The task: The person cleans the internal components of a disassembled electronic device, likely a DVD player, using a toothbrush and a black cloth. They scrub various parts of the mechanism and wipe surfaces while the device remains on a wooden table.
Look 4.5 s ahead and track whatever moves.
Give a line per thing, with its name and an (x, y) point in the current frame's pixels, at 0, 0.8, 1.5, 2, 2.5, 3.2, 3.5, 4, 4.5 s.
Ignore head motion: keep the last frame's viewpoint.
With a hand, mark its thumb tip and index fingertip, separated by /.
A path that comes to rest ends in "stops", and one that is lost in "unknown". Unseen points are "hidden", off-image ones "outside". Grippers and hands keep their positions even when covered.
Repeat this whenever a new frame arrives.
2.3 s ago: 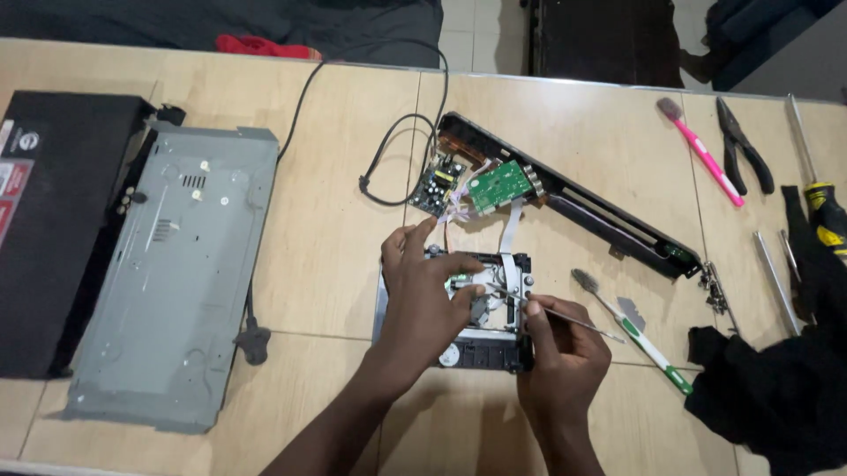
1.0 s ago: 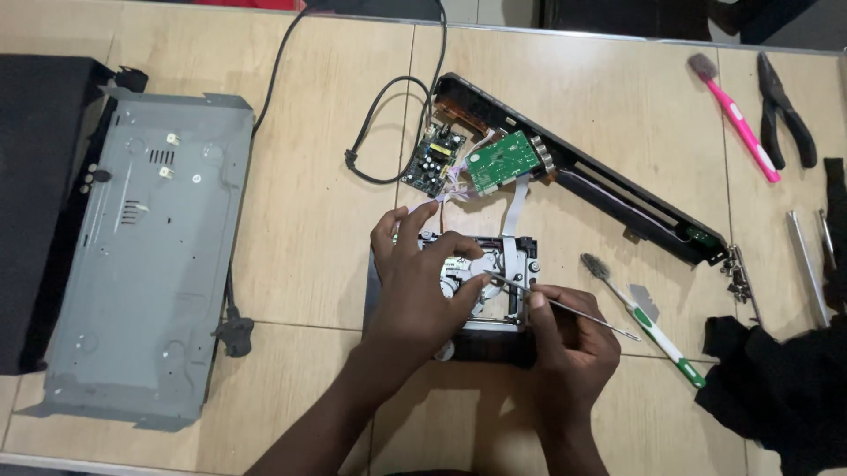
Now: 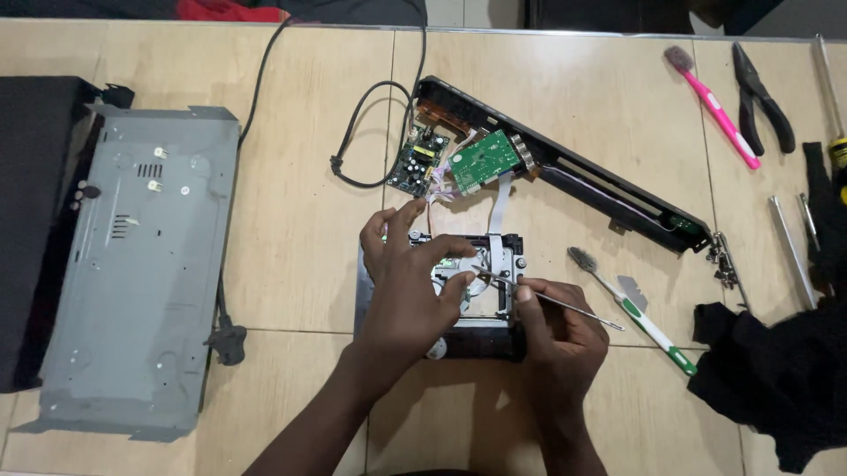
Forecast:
thin metal rod tool: (551, 300) (548, 298) (549, 299) (549, 298) (554, 300) (559, 328) (566, 323) (600, 295) (600, 295)
green and white toothbrush: (631, 309) (631, 309) (631, 309) (631, 309) (631, 309) (631, 309) (631, 309) (628, 308) (658, 297)
left hand: (466, 279)/(474, 256) (454, 281)/(477, 258) (450, 277)/(475, 255) (464, 270)/(467, 252) (435, 267)/(468, 244) (377, 332)/(361, 293) (406, 350)/(355, 273) (397, 343)/(349, 274) (509, 285)/(482, 268)
right hand: (527, 291)/(523, 284) (527, 292)/(520, 286) (526, 287)/(523, 283) (526, 287)/(521, 283) (532, 293)/(525, 291) (554, 321)/(547, 349) (558, 336)/(576, 366) (622, 329)/(629, 315) (678, 333)/(679, 321)

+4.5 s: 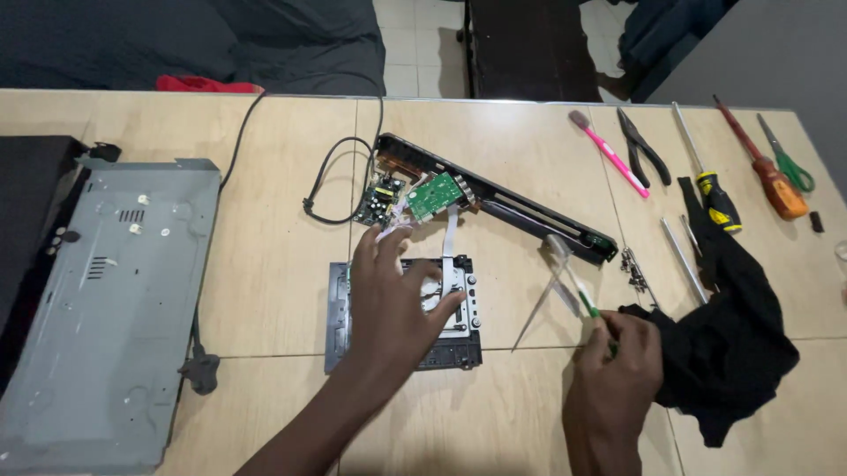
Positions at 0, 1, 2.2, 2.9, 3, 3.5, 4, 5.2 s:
green and white toothbrush: (588, 303) (503, 319) (504, 324) (536, 321) (532, 318) (523, 309) (548, 306) (605, 330)
left hand: (461, 294)/(438, 281) (439, 276)/(431, 280) (439, 275)/(427, 284) (432, 276)/(426, 283) (432, 276)/(427, 281) (433, 276)/(427, 284) (435, 276)/(428, 282) (447, 300)/(430, 290)
right hand: (603, 327)/(602, 316) (516, 335)/(514, 317) (517, 336)/(514, 322) (558, 333)/(556, 329) (556, 324)/(555, 318) (548, 308)/(546, 308) (582, 311)/(576, 309) (757, 341)/(787, 329)

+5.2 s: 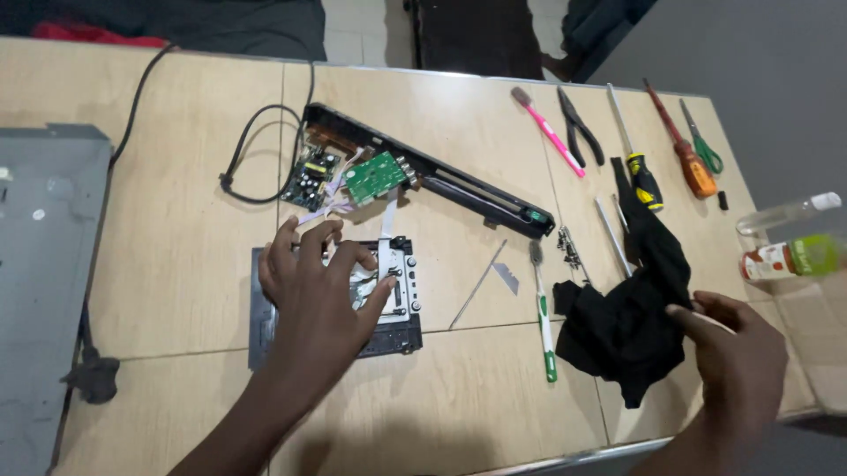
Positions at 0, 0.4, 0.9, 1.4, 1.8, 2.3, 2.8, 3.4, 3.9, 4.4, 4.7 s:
black cloth: (633, 321) (633, 321) (633, 321) (633, 321) (618, 305) (618, 311) (633, 328) (544, 317) (560, 310) (563, 317) (561, 318)
left hand: (388, 284)/(370, 274) (360, 289)/(352, 278) (363, 288)/(357, 281) (361, 287)/(359, 278) (350, 287)/(349, 275) (314, 289)/(314, 279) (332, 275)/(329, 265) (380, 259)/(356, 231) (379, 265)/(368, 240) stops
right hand: (674, 311)/(699, 300) (706, 328)/(715, 312) (662, 334)/(708, 340) (687, 299)/(730, 289) (633, 224)/(643, 208) (735, 233)/(731, 210) (801, 250)/(751, 260) (426, 272)/(424, 265) (398, 269)/(395, 262) (380, 260)/(394, 262) (382, 258)/(381, 253)

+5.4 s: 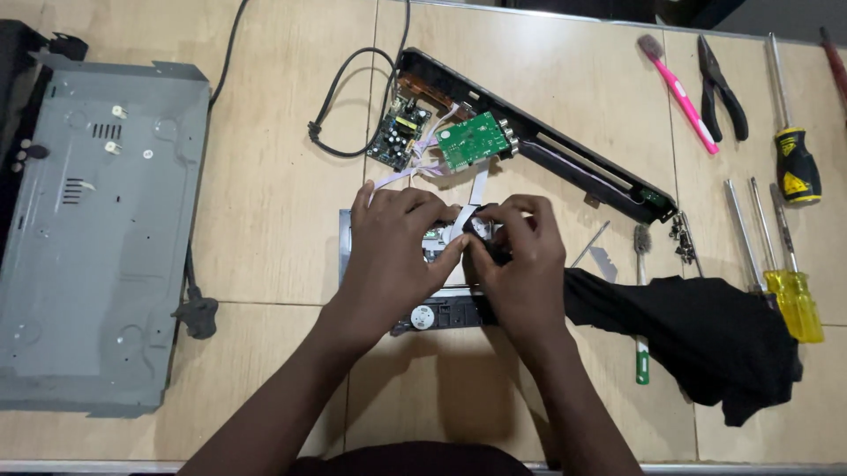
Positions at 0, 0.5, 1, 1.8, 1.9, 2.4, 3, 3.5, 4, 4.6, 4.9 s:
black cloth: (699, 333) (710, 337) (724, 339) (715, 335) (715, 337) (720, 337) (727, 343) (717, 339) stops
right hand: (469, 235)/(481, 218) (483, 238)/(490, 230) (525, 214)/(524, 215) (502, 230)/(504, 219) (505, 230)/(500, 219) (498, 249)/(497, 242) (525, 246)/(507, 241) (486, 242)/(486, 234) (487, 245)/(502, 206) (502, 232)/(503, 201) (504, 230)/(512, 223)

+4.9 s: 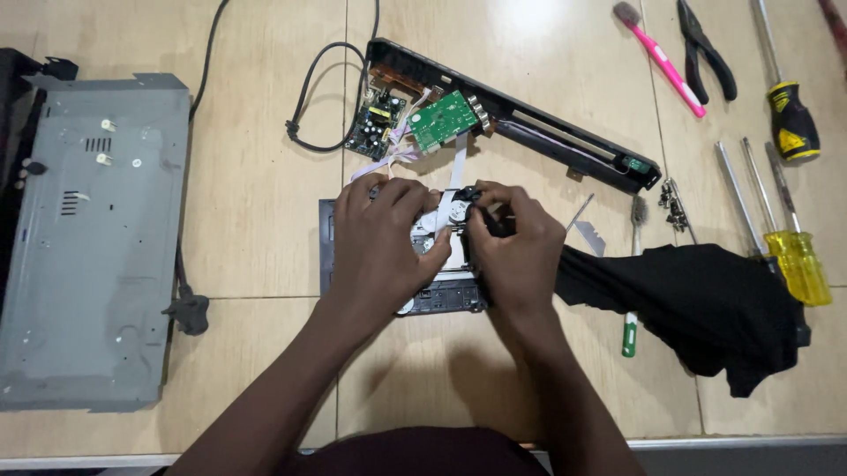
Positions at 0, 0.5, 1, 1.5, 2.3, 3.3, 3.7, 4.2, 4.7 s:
black cloth: (697, 304) (692, 308) (682, 311) (671, 306) (679, 306) (678, 306) (676, 302) (676, 299) (685, 292)
right hand: (477, 210)/(482, 201) (464, 215)/(471, 203) (469, 203)/(477, 189) (467, 209)/(466, 205) (450, 213)/(469, 209) (448, 217)/(464, 223) (451, 225)/(460, 222) (469, 212)/(475, 209) (458, 210)/(458, 204)

